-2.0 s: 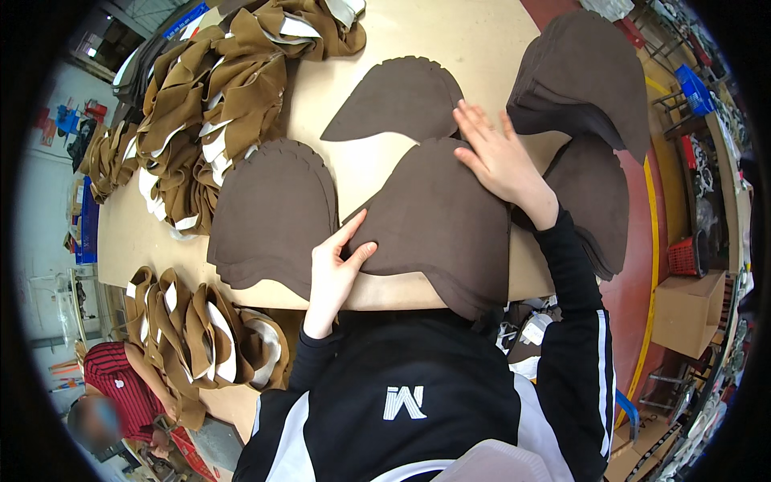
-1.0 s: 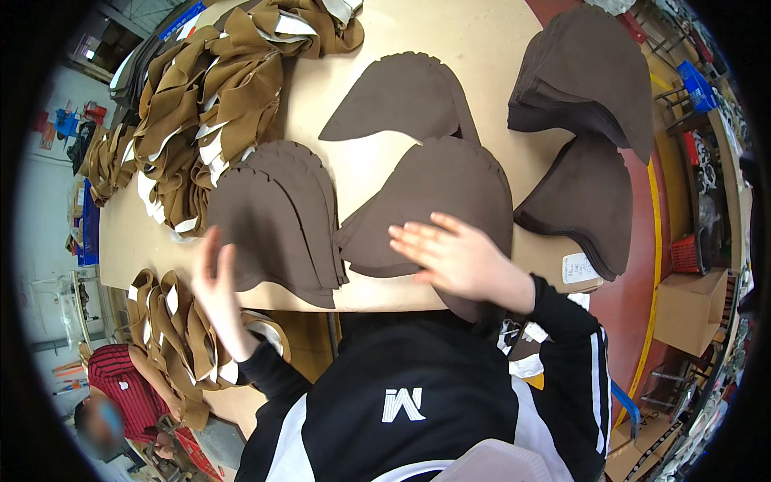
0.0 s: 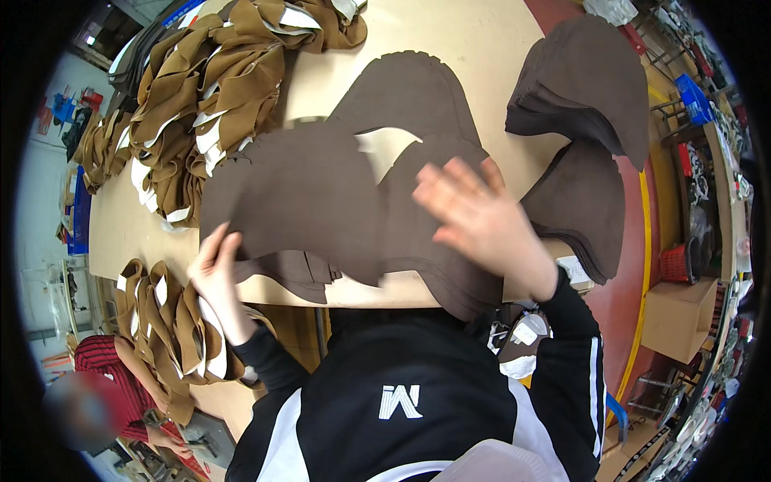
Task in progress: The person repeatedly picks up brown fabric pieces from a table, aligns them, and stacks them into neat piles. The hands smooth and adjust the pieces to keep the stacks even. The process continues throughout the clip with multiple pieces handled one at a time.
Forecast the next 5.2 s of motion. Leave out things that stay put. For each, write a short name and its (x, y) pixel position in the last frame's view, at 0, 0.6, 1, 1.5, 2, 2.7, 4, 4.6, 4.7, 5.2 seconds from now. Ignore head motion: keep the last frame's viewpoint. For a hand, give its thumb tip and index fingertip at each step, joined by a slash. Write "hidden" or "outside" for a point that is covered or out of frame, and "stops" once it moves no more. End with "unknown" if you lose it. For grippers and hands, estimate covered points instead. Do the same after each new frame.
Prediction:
dark brown fabric piece: (311, 199) (256, 219) (256, 219) hidden hidden hidden hidden hidden hidden hidden
dark brown fabric piece: (428, 223) (428, 223) (425, 213) (261, 215) stops
dark brown fabric piece: hidden hidden hidden (428, 213) (428, 213) (428, 213) (430, 212) (431, 212) (432, 213) (428, 155)
left hand: (236, 237)/(228, 225) (374, 251)/(352, 217) (340, 239)/(331, 212) (277, 246)/(267, 225) (370, 246)/(348, 220) (351, 241)/(342, 221) (349, 242)/(346, 224) (350, 242)/(347, 223) (350, 242)/(348, 223) (334, 177)/(333, 155)
right hand: (439, 237)/(421, 194) (465, 171)/(447, 140) (487, 164)/(475, 133) (439, 206)/(416, 183) (429, 229)/(404, 204) (411, 301)/(386, 250) (399, 315)/(366, 284) (404, 275)/(382, 233) (398, 284)/(370, 253) (499, 200)/(494, 159)

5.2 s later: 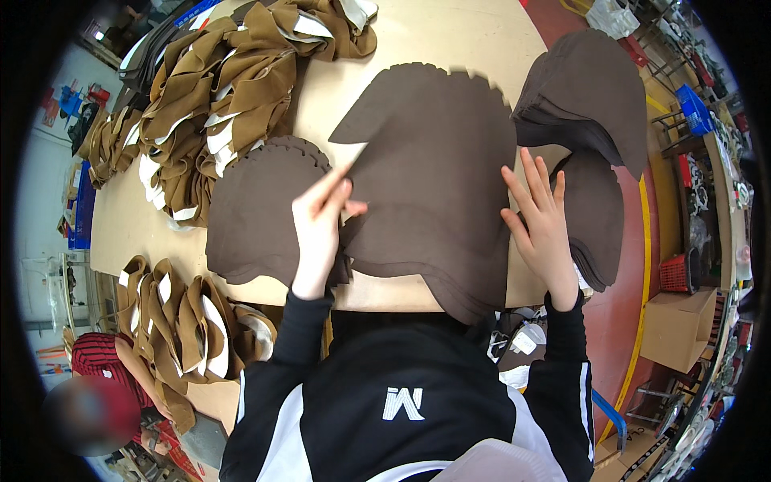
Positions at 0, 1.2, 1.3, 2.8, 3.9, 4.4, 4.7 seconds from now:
dark brown fabric piece: (438, 163) (415, 102) stops
dark brown fabric piece: (434, 241) (434, 241) (434, 241) (436, 216) (261, 220) hidden hidden
dark brown fabric piece: hidden hidden hidden hidden (436, 224) (317, 211) (267, 223)
left hand: (346, 181)/(346, 160) (369, 259)/(357, 231) (368, 257)/(357, 230) (346, 242)/(345, 220) (368, 244)/(364, 233) (244, 246)/(239, 232) (265, 241)/(260, 223)
right hand: (504, 209)/(501, 169) (431, 240)/(421, 186) (432, 230)/(427, 176) (494, 166)/(488, 136) (442, 229)/(421, 202) (445, 238)/(430, 201) (437, 225)/(415, 203)

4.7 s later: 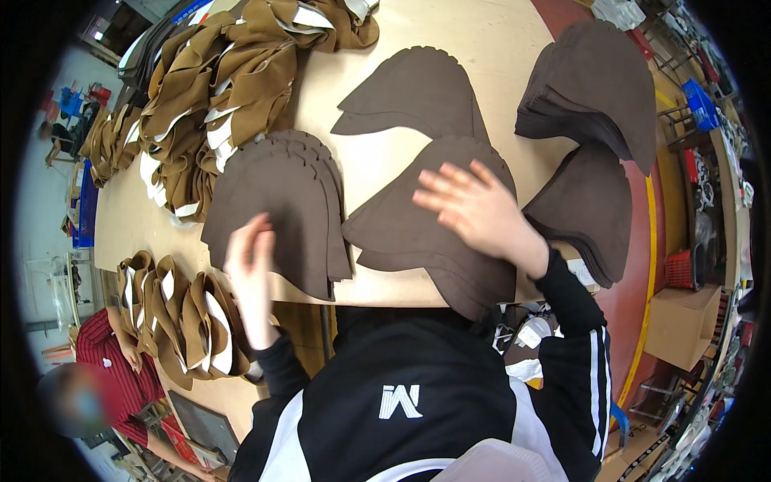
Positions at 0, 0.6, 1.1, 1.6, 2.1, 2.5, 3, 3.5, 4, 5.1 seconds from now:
dark brown fabric piece: (438, 214) (438, 214) (286, 210) (253, 224) (253, 224) hidden hidden hidden hidden hidden
dark brown fabric piece: hidden hidden (444, 210) (438, 218) (372, 219) (269, 221) (269, 221) hidden hidden hidden
dark brown fabric piece: hidden hidden hidden hidden (440, 216) (440, 216) (440, 216) (292, 213) (264, 222) hidden
left hand: (266, 237)/(261, 218) (388, 247)/(368, 213) (221, 245)/(211, 231) (374, 261)/(362, 257) (290, 239)/(295, 232) (264, 232)/(260, 215) (373, 232)/(370, 200) (222, 237)/(215, 222) (380, 242)/(361, 213) (382, 220)/(364, 189)
right hand: (441, 218)/(419, 195) (454, 218)/(434, 189) (426, 280)/(398, 260) (454, 206)/(436, 175) (446, 210)/(429, 175) (453, 188)/(433, 165) (418, 235)/(396, 213) (442, 230)/(423, 198) (462, 156)/(453, 125) (478, 145)/(473, 117)

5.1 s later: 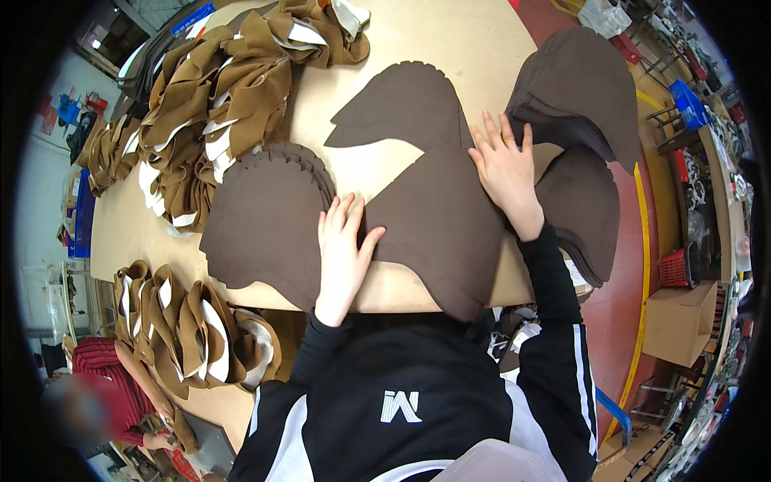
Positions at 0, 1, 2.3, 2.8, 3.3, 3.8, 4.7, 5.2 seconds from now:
dark brown fabric piece: hidden (426, 228) (352, 228) (261, 232) (261, 232) hidden hidden hidden
dark brown fabric piece: hidden hidden (438, 229) (438, 229) (424, 229) (270, 220) (270, 220) hidden
dark brown fabric piece: hidden hidden hidden hidden hidden (425, 231) (348, 222) (267, 221)
left hand: (375, 230)/(358, 200) (340, 242)/(328, 218) (267, 232)/(265, 218) (352, 237)/(344, 215) (334, 235)/(333, 220) (316, 235)/(298, 209) (259, 230)/(255, 216) (366, 237)/(344, 197)
right hand: (466, 156)/(461, 129) (442, 197)/(428, 173) (436, 247)/(417, 218) (455, 174)/(457, 144) (465, 201)/(453, 168) (432, 227)/(412, 205) (410, 282)/(389, 247) (471, 161)/(473, 138)

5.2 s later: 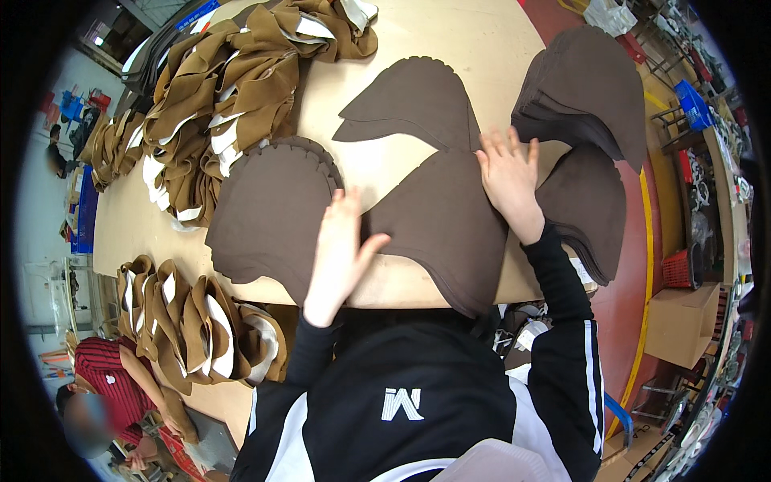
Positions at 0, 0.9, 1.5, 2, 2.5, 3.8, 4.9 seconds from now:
dark brown fabric piece: hidden (434, 224) (425, 215) (356, 218) (269, 218) hidden hidden
stack of dark brown fabric pieces: (273, 219) (273, 219) (273, 219) (273, 219) (273, 219) (294, 225) (306, 263)
left hand: (372, 233)/(350, 192) (322, 233)/(303, 199) (358, 222)/(353, 212) (257, 230)/(256, 228) (360, 249)/(343, 212) (254, 221)/(236, 224) (286, 331)/(256, 307)
right hand: (478, 157)/(479, 133) (460, 178)/(450, 154) (439, 249)/(429, 219) (396, 304)/(373, 279) (462, 169)/(455, 140) (357, 308)/(353, 251) (341, 270)/(360, 163)

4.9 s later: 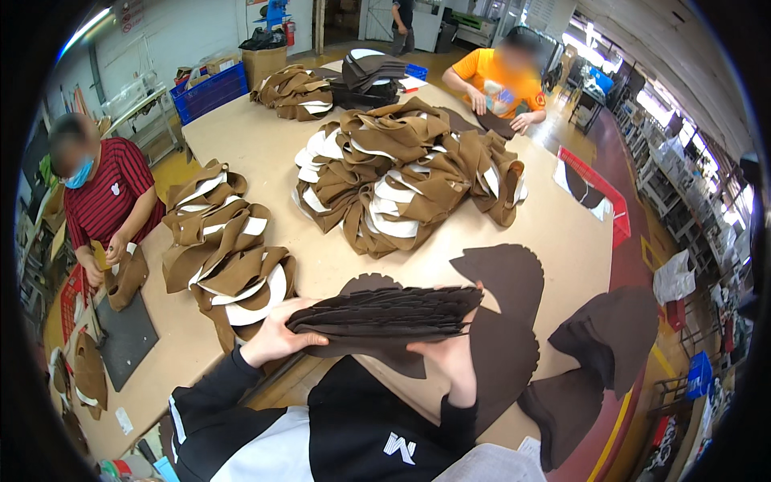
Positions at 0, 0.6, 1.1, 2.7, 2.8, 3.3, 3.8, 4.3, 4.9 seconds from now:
stack of dark brown fabric pieces: (385, 316) (387, 277) (379, 300) (579, 421) (581, 418) (575, 406) (575, 406) (575, 406) (568, 416)
dark brown fabric piece: (376, 352) (376, 352) (376, 352) (385, 329) (383, 331) (385, 337) (405, 335) (567, 414) (565, 416)
left hand: (326, 341)/(322, 307) (360, 288)/(342, 233) (340, 321)/(352, 229) (358, 321)/(349, 285) (363, 327)/(356, 290) (372, 301)/(382, 295) (346, 299)/(353, 283) (446, 343)/(460, 330) (515, 425)/(557, 394)
right hand: (406, 339)/(472, 289) (397, 315)/(431, 294) (386, 338)/(444, 291) (594, 442)/(597, 436) (593, 442)/(596, 438) (604, 429)/(630, 426) (449, 390)/(477, 373) (577, 458)/(589, 455) (534, 461)/(585, 433)

